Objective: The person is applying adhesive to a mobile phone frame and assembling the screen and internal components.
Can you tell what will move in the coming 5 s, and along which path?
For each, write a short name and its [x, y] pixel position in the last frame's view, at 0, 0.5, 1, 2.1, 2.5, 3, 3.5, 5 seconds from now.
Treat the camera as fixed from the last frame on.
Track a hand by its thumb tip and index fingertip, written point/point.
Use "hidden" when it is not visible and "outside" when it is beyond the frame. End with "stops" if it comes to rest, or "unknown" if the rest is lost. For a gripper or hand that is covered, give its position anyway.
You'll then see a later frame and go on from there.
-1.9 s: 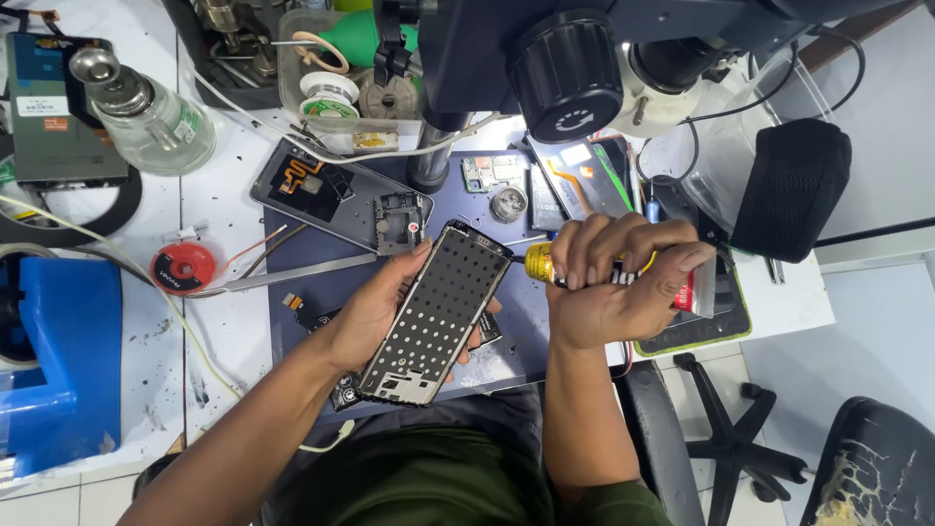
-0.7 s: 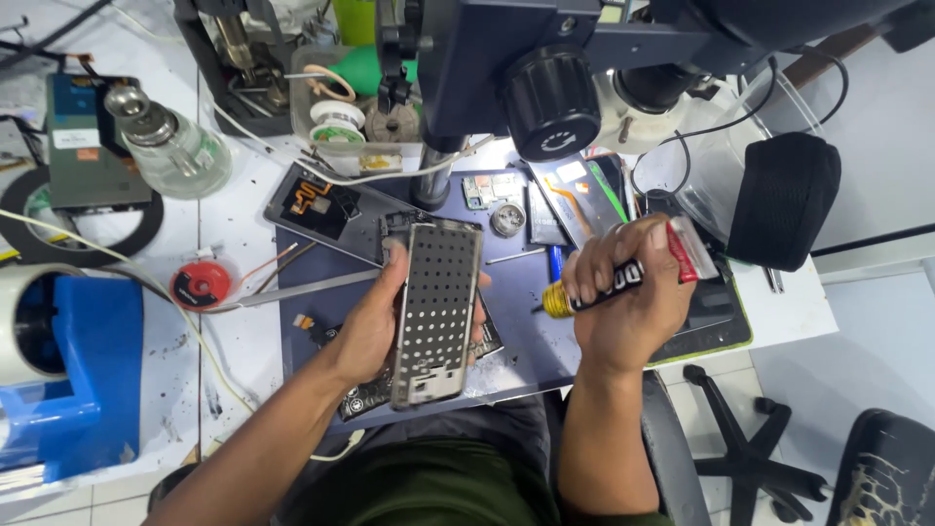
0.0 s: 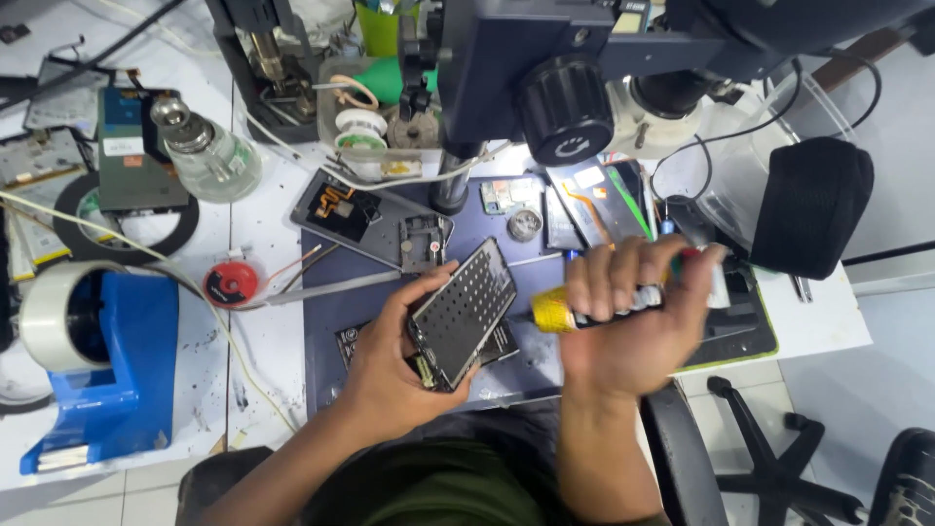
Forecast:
black perforated phone frame: [463, 314] [457, 322] [453, 331] [465, 324] [467, 329] [469, 337] [472, 338] [477, 325]
yellow adhesive tube: [625, 297] [518, 282] [509, 278] [557, 260] [581, 258] [612, 249] [637, 249] [224, 223]
left hand: [480, 373]/[445, 279] [470, 373]/[441, 273] [474, 373]/[439, 276] [480, 379]/[438, 285] [480, 389]/[442, 297] [479, 400]/[441, 306] [481, 405]/[444, 312] [190, 196]/[283, 192]
right hand: [720, 252]/[646, 285] [594, 219]/[537, 269] [580, 216]/[526, 263] [635, 214]/[571, 253] [667, 212]/[598, 247] [700, 209]/[628, 247] [727, 216]/[653, 244] [384, 257]/[376, 217]

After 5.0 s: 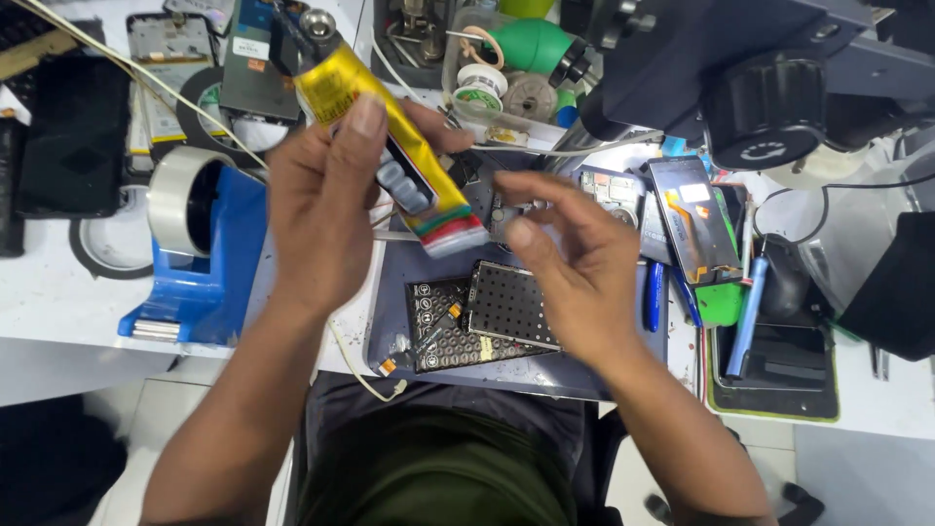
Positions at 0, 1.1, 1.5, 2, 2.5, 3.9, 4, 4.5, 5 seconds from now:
yellow adhesive tube: [389, 146] [452, 202] [544, 259] [538, 263] [533, 263] [463, 262] [464, 260] [441, 219] [316, 173]
small white tube cap: hidden [553, 169] [625, 246] [608, 247] [607, 249] [554, 270] [553, 271] hidden hidden
left hand: [376, 110]/[444, 129] [507, 218]/[485, 205] [574, 278]/[575, 250] [569, 279]/[569, 243] [568, 280]/[560, 248] [537, 283]/[518, 255] [530, 273]/[521, 252] [505, 236]/[545, 212] [365, 176]/[369, 104]
right hand: [510, 222]/[505, 180] [542, 180]/[546, 159] [631, 255]/[622, 232] [614, 256]/[611, 232] [611, 255]/[610, 233] [568, 266]/[564, 290] [565, 257]/[581, 307] [554, 264]/[558, 301] [537, 361]/[537, 258]

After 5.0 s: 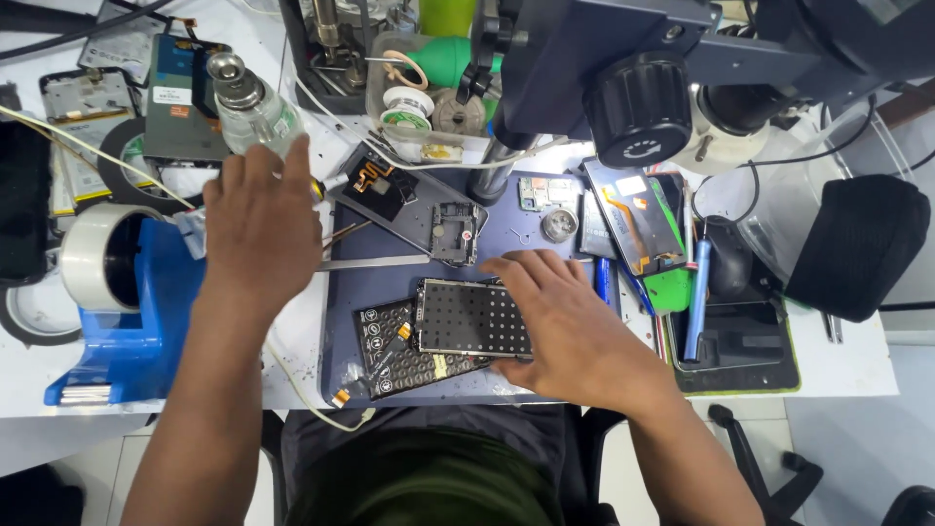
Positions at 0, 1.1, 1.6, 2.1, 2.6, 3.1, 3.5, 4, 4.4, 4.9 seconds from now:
black perforated phone frame: [489, 319] [507, 260] [463, 248] [428, 241] [445, 274] [463, 289] [504, 286] [493, 333] [448, 315] [448, 315]
yellow adhesive tube: [248, 212] [267, 200] stops
replacement phone screen with orange flex cable: [633, 215] [633, 215] [633, 215] [633, 215] [633, 215] [633, 215] [633, 215] [640, 218] [611, 269] [482, 388]
left hand: [303, 207]/[297, 137] [459, 315]/[439, 193] [445, 265]/[461, 181] [389, 238]/[440, 161] [394, 232]/[476, 210] [410, 267]/[489, 233] [443, 297]/[496, 216] [449, 385]/[449, 276] [440, 414]/[407, 244] [511, 321]/[561, 368]
right hand: [492, 374]/[479, 271] [512, 316]/[540, 203] [716, 208]/[565, 184] [669, 277]/[597, 284] [589, 370]/[562, 350] [575, 332]/[560, 333] [580, 321]/[571, 352] [620, 255]/[665, 215] [617, 337]/[656, 261] [549, 432]/[573, 286]

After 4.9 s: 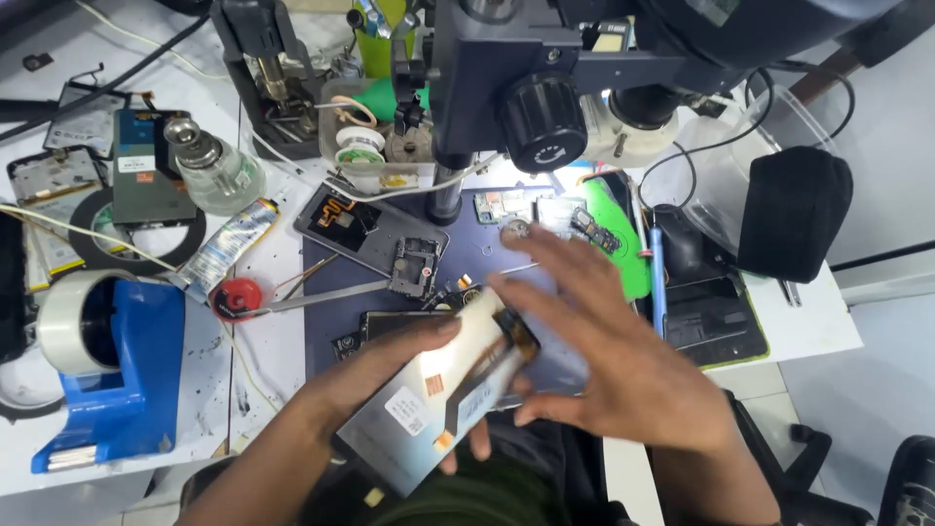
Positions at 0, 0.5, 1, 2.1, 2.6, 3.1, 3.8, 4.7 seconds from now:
replacement phone screen with orange flex cable: [438, 392] [457, 379] [442, 394] [436, 391] [439, 394] [446, 389] [441, 383] [433, 362]
left hand: [457, 325]/[517, 363] [467, 340]/[476, 269] [452, 313]/[457, 315] [469, 337]/[465, 324] [470, 331]/[460, 319] [470, 343]/[466, 328] [443, 299]/[444, 294] [419, 299]/[437, 267]
right hand: [506, 423]/[494, 282] [511, 289]/[523, 278] [468, 313]/[465, 294] [469, 318]/[472, 302] [471, 310]/[472, 299] [472, 324]/[478, 307] [560, 257]/[546, 220] [469, 341]/[466, 324]

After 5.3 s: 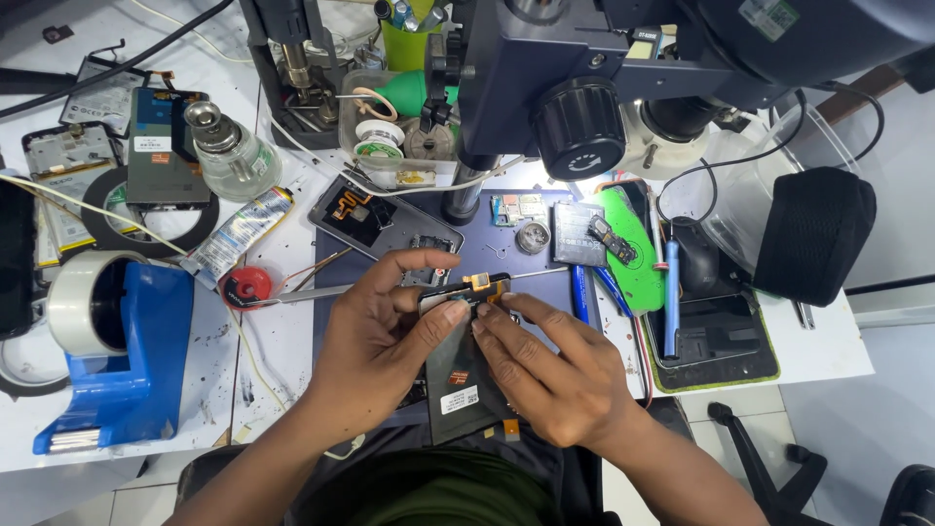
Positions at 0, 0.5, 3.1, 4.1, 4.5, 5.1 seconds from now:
black perforated phone frame: [400, 322] [400, 322] [395, 337] [424, 287] [412, 282] [411, 281]
replacement phone screen with orange flex cable: [466, 361] [461, 366] [567, 286] [659, 262] [628, 292] [602, 332]
left hand: [462, 305]/[460, 267] [455, 304]/[450, 260] [371, 378]/[356, 267] [413, 337]/[366, 180] [399, 334]/[373, 204] [402, 331]/[372, 195]
right hand: [492, 345]/[481, 328] [584, 302]/[555, 299] [594, 236]/[534, 210] [587, 340]/[631, 232] [560, 347]/[609, 235] [535, 362]/[560, 272]

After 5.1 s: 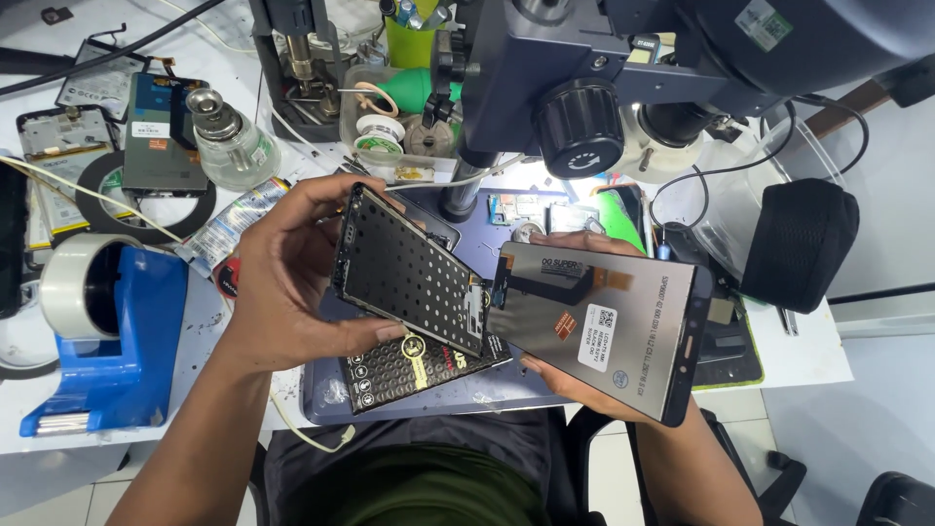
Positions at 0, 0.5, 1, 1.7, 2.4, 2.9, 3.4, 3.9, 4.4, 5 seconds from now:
black perforated phone frame: [412, 275] [413, 276] [419, 275] [374, 256] [399, 274] [400, 290] [395, 284] [402, 293] [418, 295] [433, 296]
replacement phone screen with orange flex cable: [599, 330] [590, 330] [600, 279] [556, 300] [510, 316] [506, 325] [505, 333] [498, 337] [496, 319] [532, 289]
left hand: [401, 325]/[376, 188] [403, 328]/[377, 189] [417, 333]/[382, 195] [366, 311]/[329, 164] [392, 324]/[364, 176] [369, 336]/[367, 186] [370, 331]/[362, 180] [386, 326]/[379, 188] [404, 326]/[394, 196] [427, 338]/[411, 200]
right hand: [533, 358]/[559, 270] [526, 362]/[547, 253] [528, 334]/[600, 227] [527, 363]/[559, 255] [524, 389]/[514, 265] [521, 403]/[503, 277] [526, 411]/[498, 286] [521, 403]/[494, 283] [515, 399]/[501, 266] [527, 375]/[535, 244]

